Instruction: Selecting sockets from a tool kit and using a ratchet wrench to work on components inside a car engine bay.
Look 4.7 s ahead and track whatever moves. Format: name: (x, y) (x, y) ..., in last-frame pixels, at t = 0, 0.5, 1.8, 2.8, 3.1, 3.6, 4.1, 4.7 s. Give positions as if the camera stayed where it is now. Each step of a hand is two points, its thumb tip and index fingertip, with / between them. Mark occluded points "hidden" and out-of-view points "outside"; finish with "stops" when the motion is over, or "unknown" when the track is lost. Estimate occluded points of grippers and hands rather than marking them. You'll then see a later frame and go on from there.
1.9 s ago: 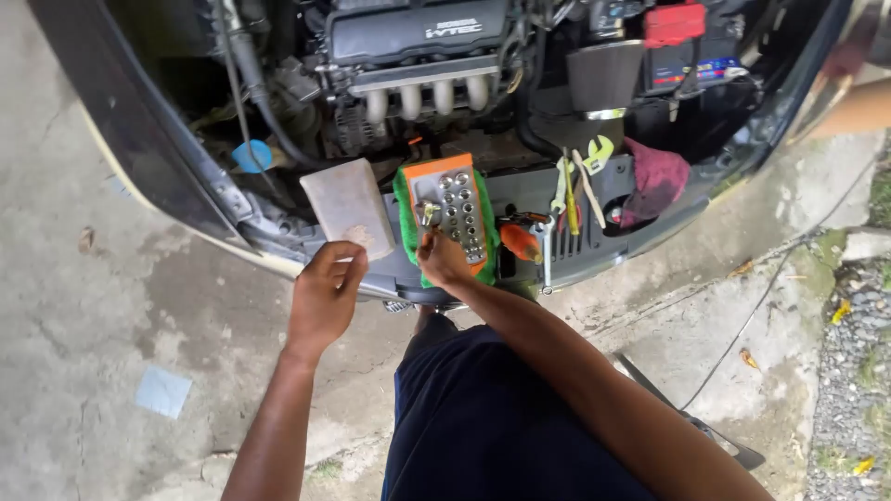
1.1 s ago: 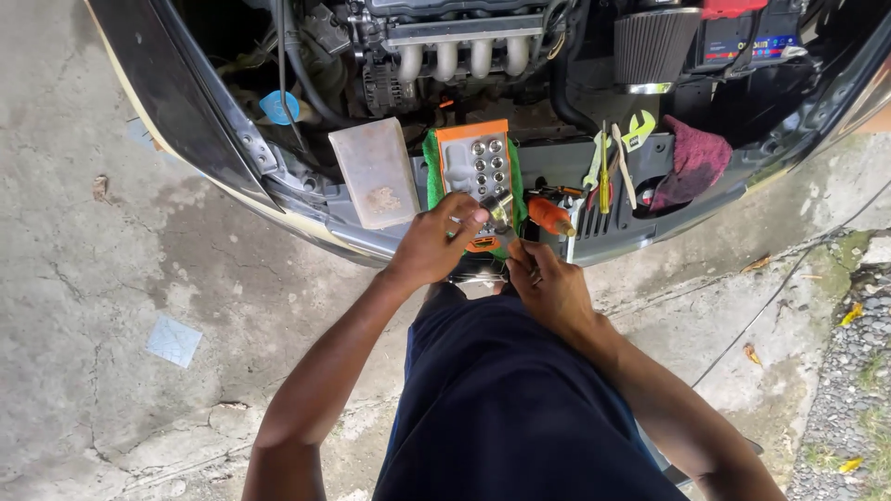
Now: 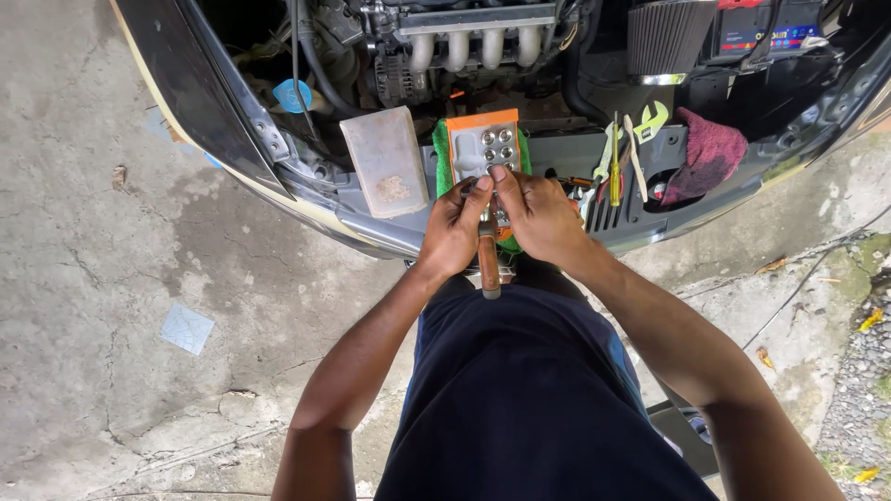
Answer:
ratchet wrench with orange and grey handle: (487, 253) (487, 259) (504, 278) (500, 295) (497, 314) (492, 307) (499, 302) (502, 280)
small chrome socket: hidden hidden hidden (523, 239) (522, 257) (519, 246) (516, 236) (506, 225)
left hand: (488, 174)/(499, 205) (493, 185)/(505, 217) (521, 198)/(532, 225) (518, 224)/(525, 243) (520, 241)/(530, 271) (502, 229)/(515, 258) (511, 229)/(518, 253) (506, 242)/(497, 227)
right hand: (502, 166)/(514, 217) (503, 184)/(520, 218) (524, 221)/(527, 215) (527, 224)/(535, 261) (522, 241)/(536, 279) (515, 232)/(516, 248) (525, 212)/(528, 254) (502, 289)/(500, 214)

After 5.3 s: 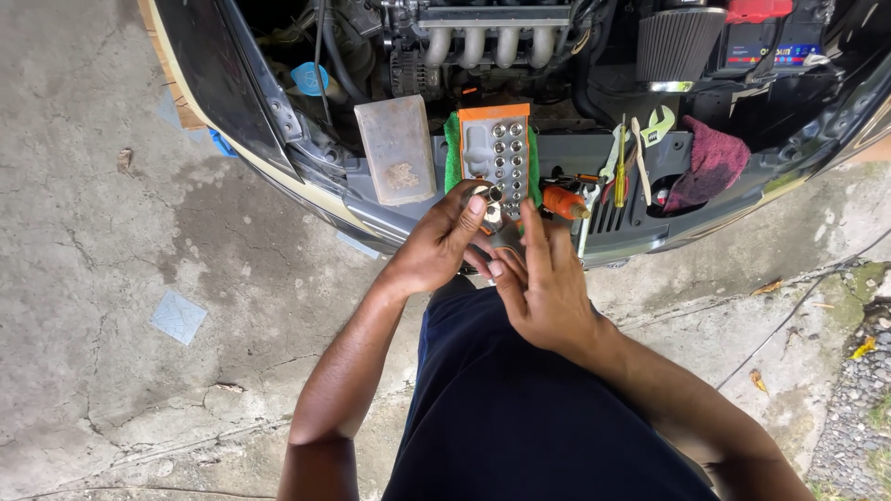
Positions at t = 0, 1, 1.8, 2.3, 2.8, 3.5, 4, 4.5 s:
ratchet wrench with orange and grey handle: (498, 237) (467, 336) (408, 291) (442, 275) (409, 271) (410, 295) (405, 301) (409, 306)
small chrome socket: (494, 193) hidden (528, 216) (515, 207) (516, 172) (510, 176) (508, 180) (500, 180)
left hand: (479, 200)/(502, 191) (498, 269)/(498, 296) (417, 228)/(424, 252) (441, 201)/(469, 240) (407, 202)/(433, 235) (405, 227)/(427, 254) (400, 236)/(420, 260) (402, 241)/(427, 263)
right hand: (497, 266)/(529, 200) (493, 293)/(511, 283) (532, 229)/(522, 208) (518, 215)/(507, 198) (510, 180)/(511, 161) (506, 186)/(511, 167) (502, 185)/(505, 177) (494, 179)/(499, 173)

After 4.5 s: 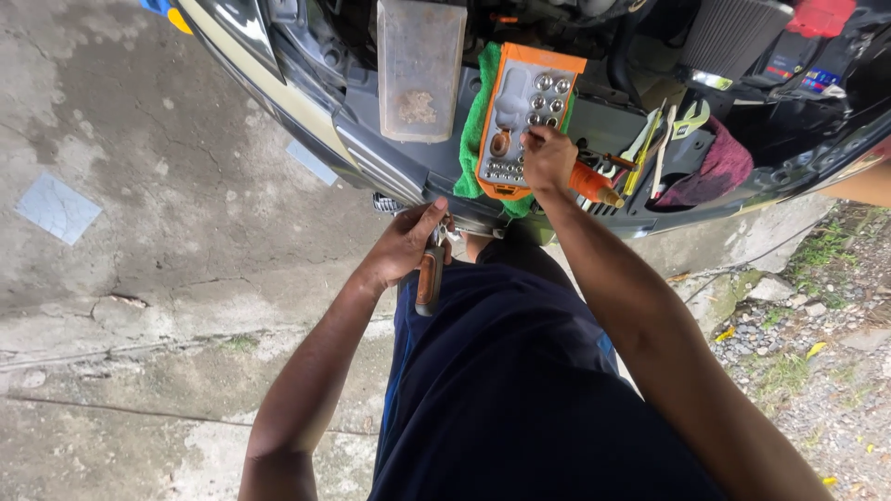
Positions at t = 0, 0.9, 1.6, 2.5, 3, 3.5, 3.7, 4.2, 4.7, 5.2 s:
ratchet wrench with orange and grey handle: (432, 271) (427, 267) (464, 235) (574, 238) (521, 213) (501, 196) (523, 185) (563, 185) (549, 175) (476, 187)
left hand: (442, 196)/(455, 224) (431, 190)/(444, 224) (477, 168)/(482, 204) (577, 184)/(580, 212) (516, 168)/(525, 197) (519, 147)/(519, 182) (528, 139)/(529, 172) (561, 128)/(562, 168) (549, 120)/(551, 154) (471, 131)/(486, 177)
right hand: (522, 135)/(528, 130) (519, 140)/(528, 138) (449, 249)/(450, 275) (574, 249)/(555, 266) (521, 223)/(505, 235) (491, 207)/(478, 202) (521, 196)/(503, 215) (567, 192)/(546, 209) (551, 181)/(533, 201) (518, 187)/(518, 179)

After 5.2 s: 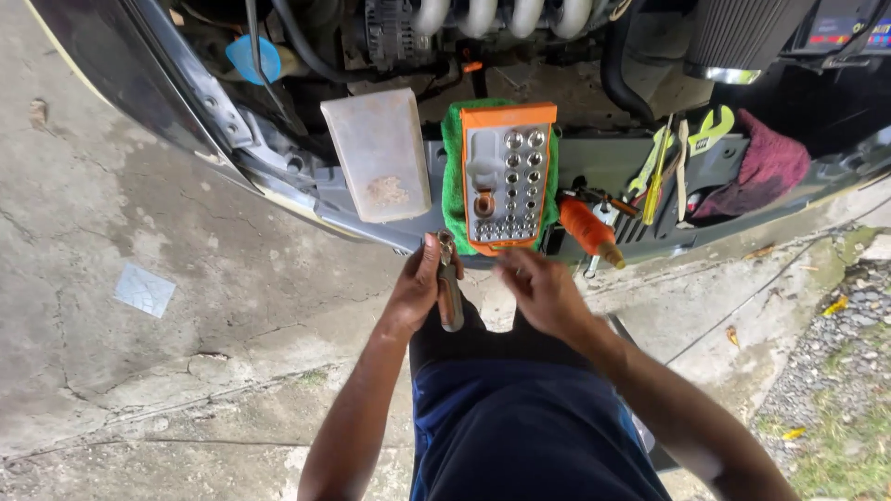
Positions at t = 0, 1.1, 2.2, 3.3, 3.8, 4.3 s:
ratchet wrench with orange and grey handle: (448, 285) (450, 293) (471, 289) (462, 290) (457, 294) (465, 289)
left hand: (429, 232)/(461, 266) (445, 240)/(468, 268) (475, 234)/(488, 265) (459, 233)/(483, 271) (457, 238)/(480, 272) (465, 234)/(486, 273)
right hand: (498, 270)/(498, 260) (502, 180)/(516, 173) (501, 181)/(518, 175) (508, 223)/(517, 212) (463, 275)/(463, 247) (467, 265)/(473, 250)

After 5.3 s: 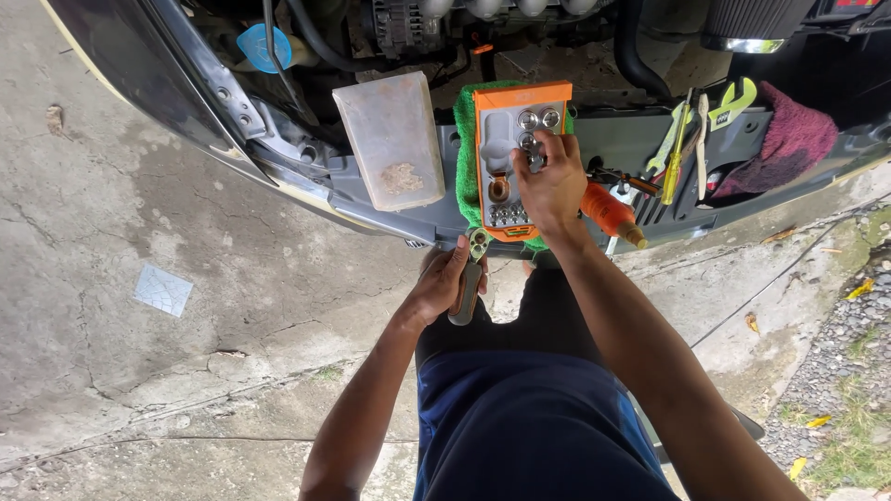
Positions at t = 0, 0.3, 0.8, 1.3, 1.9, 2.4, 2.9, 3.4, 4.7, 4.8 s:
ratchet wrench with orange and grey handle: (469, 278) (461, 275) (454, 263) (461, 213) (454, 268) (398, 271) (385, 274) (368, 266) (495, 302) (505, 306)
large chrome socket: (529, 120) (529, 120) (529, 118) (533, 120) (420, 5) outside outside outside (527, 270) (538, 278)
left hand: (461, 235)/(488, 271) (453, 230)/(482, 267) (449, 219)/(476, 262) (455, 161)/(477, 217) (455, 228)/(472, 269) (392, 233)/(420, 268) (381, 239)/(402, 272) (361, 234)/(387, 264) (485, 258)/(517, 288) (495, 260)/(528, 287)
right hand: (515, 154)/(535, 136) (516, 145)/(540, 123) (522, 125)/(537, 111) (523, 123)/(539, 113) (432, 12)/outside outside outside outside (522, 270)/(521, 249) (531, 278)/(529, 254)

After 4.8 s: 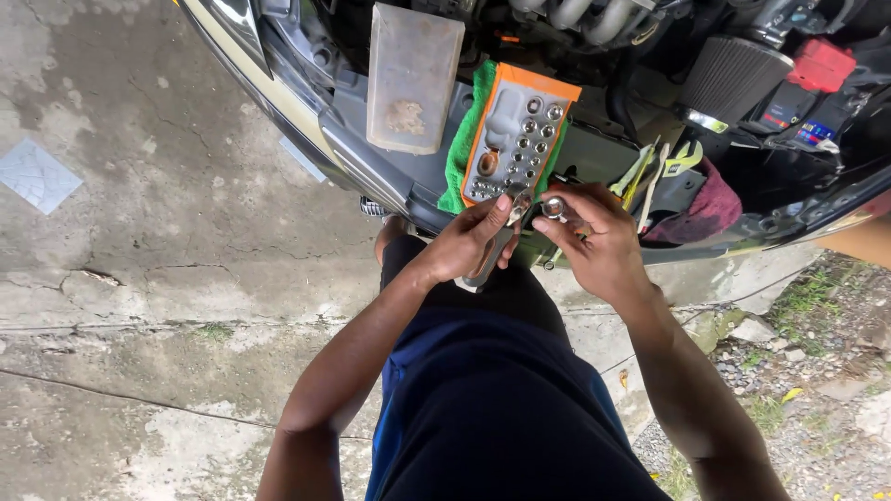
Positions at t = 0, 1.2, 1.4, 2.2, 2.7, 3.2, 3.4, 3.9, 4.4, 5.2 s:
ratchet wrench with orange and grey handle: (497, 245) (530, 241) (532, 242) (576, 232) (581, 251) (546, 291) (544, 287) (542, 282) (548, 298) (599, 300)
large chrome socket: (554, 207) (554, 229) (563, 228) (618, 223) (620, 242) (612, 269) (638, 280) (604, 249) (617, 276) hidden
left hand: (506, 194)/(521, 234) (539, 227)/(529, 258) (546, 229)/(533, 260) (608, 237)/(579, 227) (612, 247)/(581, 261) (569, 240)/(570, 279) (561, 243)/(575, 272) (565, 235)/(566, 274) (574, 249)/(575, 285) (621, 335)/(595, 313)
right hand: (538, 216)/(545, 192) (569, 227)/(550, 261) (562, 238)/(575, 210) (616, 244)/(623, 208) (657, 226)/(591, 254) (599, 278)/(627, 253) (616, 282)/(646, 262) (588, 256)/(607, 240) (598, 280)/(624, 249) (619, 289)/(597, 263)

